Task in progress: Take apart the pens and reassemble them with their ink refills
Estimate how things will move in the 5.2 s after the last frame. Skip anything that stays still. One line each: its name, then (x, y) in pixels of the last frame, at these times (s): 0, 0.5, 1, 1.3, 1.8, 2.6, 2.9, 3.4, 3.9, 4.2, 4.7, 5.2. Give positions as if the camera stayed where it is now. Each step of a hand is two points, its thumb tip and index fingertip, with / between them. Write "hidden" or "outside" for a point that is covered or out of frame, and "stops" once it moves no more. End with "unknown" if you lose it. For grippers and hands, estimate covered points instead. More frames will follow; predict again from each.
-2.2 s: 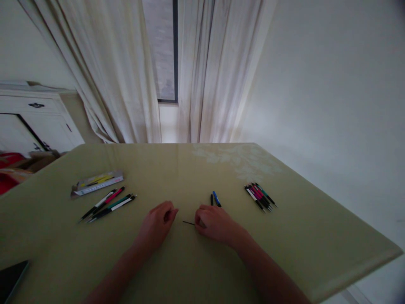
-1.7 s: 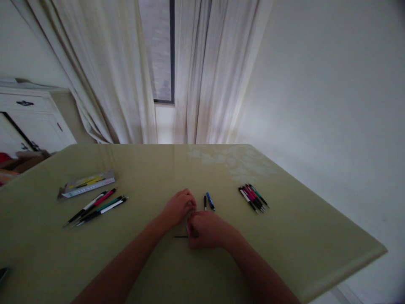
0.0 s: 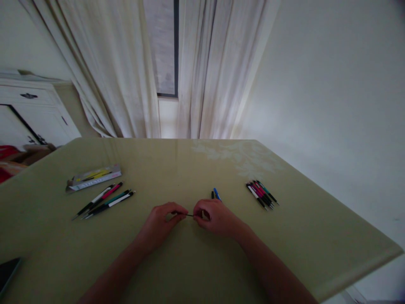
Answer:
thin ink refill: (192, 216) (203, 191) (205, 192) (200, 192) (190, 204) (190, 202) (192, 206) (193, 211) (188, 202) (188, 205) hidden hidden
black pen grip section: (213, 195) hidden hidden hidden (189, 200) (177, 201) (181, 205) (186, 212) (179, 205) (181, 206) (179, 212) (181, 207)
blue pen barrel: (216, 194) (216, 194) (216, 194) (216, 194) (216, 194) (216, 194) (216, 194) (216, 194) (211, 198) (202, 203) (198, 207) (198, 207)
left hand: (184, 214)/(187, 214) (188, 213)/(187, 198) (191, 220)/(196, 215) (190, 219)/(195, 212) (187, 209)/(189, 203) (178, 201)/(186, 196) (184, 208)/(191, 205) (185, 212)/(191, 213) (179, 205)/(184, 205) (180, 206)/(186, 206) (187, 212)/(190, 209) (186, 208)/(186, 200)
right hand: (197, 218)/(195, 218) (204, 197)/(205, 199) (208, 196)/(207, 197) (203, 199)/(202, 199) (193, 205)/(193, 209) (194, 205)/(194, 207) (192, 206)/(194, 206) (196, 201)/(199, 198) (211, 201)/(210, 199) (202, 205)/(200, 204) (194, 210)/(194, 208) (193, 209)/(190, 209)

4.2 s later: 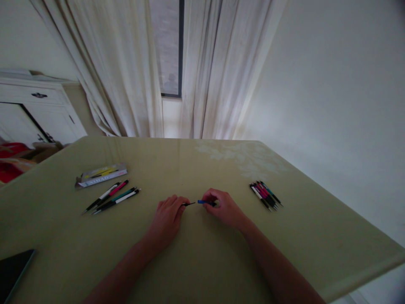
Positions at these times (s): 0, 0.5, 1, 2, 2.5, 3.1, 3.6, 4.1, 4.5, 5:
blue pen barrel: (206, 202) (203, 205) (203, 205) (206, 203) (206, 203) (207, 201) (207, 202) (205, 194) stops
left hand: (183, 205)/(189, 205) (190, 211)/(193, 208) (190, 207)/(190, 198) (187, 205)/(187, 199) (187, 203)/(186, 201) (185, 201)/(187, 205) (186, 203)/(187, 204) (186, 203)/(186, 200) stops
right hand: (205, 205)/(203, 203) (197, 209)/(197, 207) (196, 207)/(194, 208) (199, 205)/(197, 207) (199, 206)/(198, 206) (200, 203)/(199, 205) (200, 203)/(199, 205) (204, 195)/(203, 189) (204, 193)/(202, 183) (203, 196)/(202, 182)

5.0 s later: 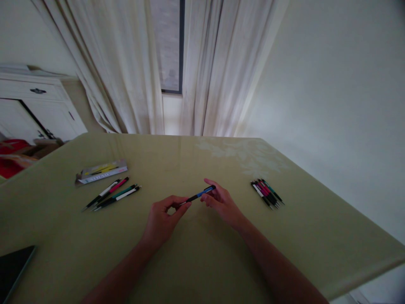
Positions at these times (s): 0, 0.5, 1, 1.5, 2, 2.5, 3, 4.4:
black pen grip section: (191, 199) (192, 200) (238, 176) (245, 183) (252, 192) (261, 201) stops
blue pen barrel: (206, 191) (211, 197) (253, 174) (249, 185) (249, 186) (251, 188) stops
white pen barrel: (127, 193) (127, 193) (139, 193) (150, 193) (163, 196) (176, 199) (200, 206) (201, 206)
black pen grip section with refill: (108, 203) (108, 203) (108, 203) (116, 206) (134, 198) (159, 201) (187, 205) (189, 208)
left hand: (189, 203)/(188, 200) (187, 203)/(188, 199) (155, 191)/(149, 182) (151, 192)/(153, 193) (161, 198)/(164, 197) (165, 201)/(174, 197) (182, 206)/(186, 205) (188, 209)/(184, 214)
right hand: (203, 194)/(203, 180) (203, 201)/(204, 198) (243, 173)/(245, 175) (252, 189)/(252, 190) (253, 191)/(255, 192) (208, 193)/(210, 191) (197, 207)/(198, 206) (195, 209)/(194, 208)

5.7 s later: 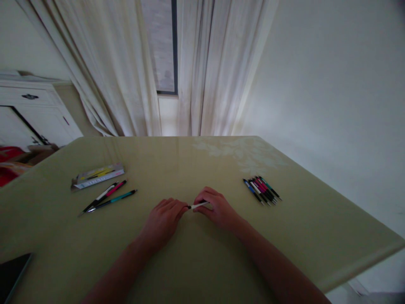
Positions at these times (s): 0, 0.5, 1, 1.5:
white pen barrel: (200, 205) (206, 199) (216, 198) (213, 201)
black pen grip section with refill: (188, 207) (185, 202) (180, 199) (186, 204)
left hand: (186, 208)/(187, 210) (178, 204)/(187, 202) (177, 203)/(182, 201) (183, 207)/(190, 205)
right hand: (193, 209)/(195, 206) (198, 201)/(201, 200) (212, 190)/(213, 190) (197, 203)/(198, 204)

